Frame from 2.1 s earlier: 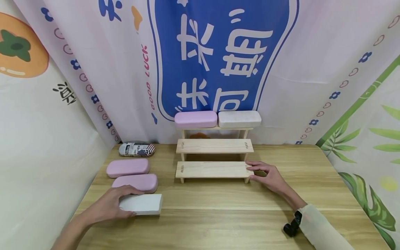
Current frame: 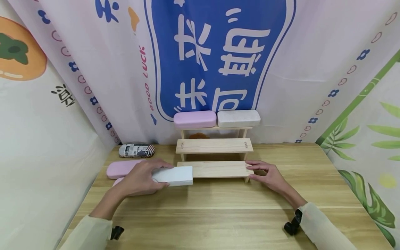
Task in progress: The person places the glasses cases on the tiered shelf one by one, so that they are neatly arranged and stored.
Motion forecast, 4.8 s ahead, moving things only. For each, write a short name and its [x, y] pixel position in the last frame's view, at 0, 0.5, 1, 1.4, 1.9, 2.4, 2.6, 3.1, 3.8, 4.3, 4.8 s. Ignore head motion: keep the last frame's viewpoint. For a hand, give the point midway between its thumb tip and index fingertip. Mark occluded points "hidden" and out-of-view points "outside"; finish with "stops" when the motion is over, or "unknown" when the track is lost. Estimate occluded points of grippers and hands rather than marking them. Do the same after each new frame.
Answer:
white rectangular glasses case: [172, 176] [182, 167] [193, 161] [201, 157] [212, 153] [223, 148] [228, 146] [235, 143] [241, 143] stops
left hand: [166, 175] [175, 168] [186, 162] [194, 157] [204, 153] [216, 148] [220, 146] [227, 144] [235, 143] stops

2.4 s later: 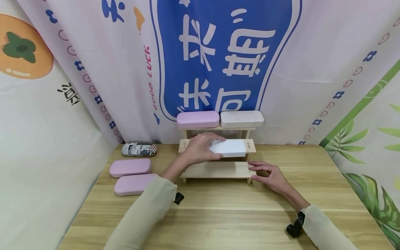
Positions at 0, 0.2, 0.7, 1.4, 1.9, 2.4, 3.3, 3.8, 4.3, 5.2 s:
white rectangular glasses case: [226, 148] [231, 146] [238, 144] [244, 144] [245, 144] [245, 143] stops
left hand: [218, 148] [223, 147] [230, 144] [238, 144] stops

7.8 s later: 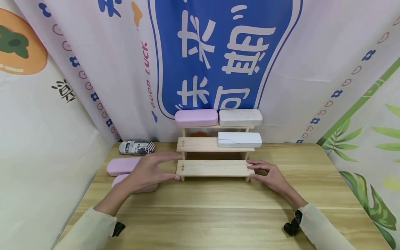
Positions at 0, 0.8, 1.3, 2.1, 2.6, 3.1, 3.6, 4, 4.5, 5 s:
left hand: [175, 168] [153, 173] [145, 177] [133, 182] [129, 182] [128, 183] [129, 184] stops

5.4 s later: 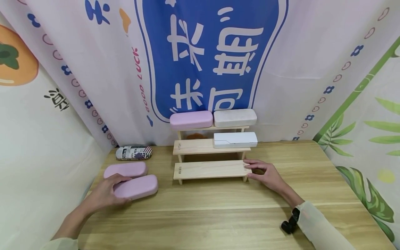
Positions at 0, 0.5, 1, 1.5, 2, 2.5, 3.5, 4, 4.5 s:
pink glasses case: [136, 187] [138, 185] [142, 180] [149, 172] [158, 165] [167, 156] [182, 148] [186, 145] [186, 143]
left hand: [127, 189] [130, 187] [134, 182] [140, 174] [148, 165] [158, 157] [174, 150] [176, 147] [176, 145]

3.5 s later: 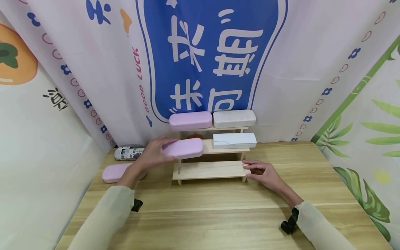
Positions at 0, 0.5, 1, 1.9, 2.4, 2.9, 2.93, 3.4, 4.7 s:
pink glasses case: [182, 149] [186, 146] [186, 144] [187, 143] stops
left hand: [173, 150] [175, 147] [176, 145] [177, 145] [178, 145] [178, 146] [178, 146] [169, 148] [131, 164]

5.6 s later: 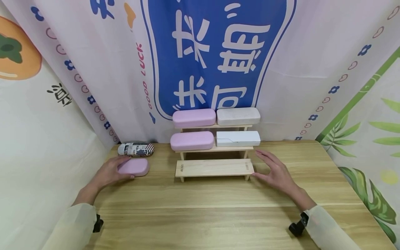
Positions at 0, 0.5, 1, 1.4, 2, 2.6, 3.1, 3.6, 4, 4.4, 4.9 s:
pink glasses case: [128, 167] [129, 168] [130, 170] [132, 169] [145, 170] [157, 170] [168, 169] [180, 169] [188, 168] [197, 168] [206, 166]
left hand: [128, 167] [127, 169] [128, 170] [129, 169] [141, 170] [151, 171] [162, 171] [175, 169] [183, 169] [191, 169] [200, 168]

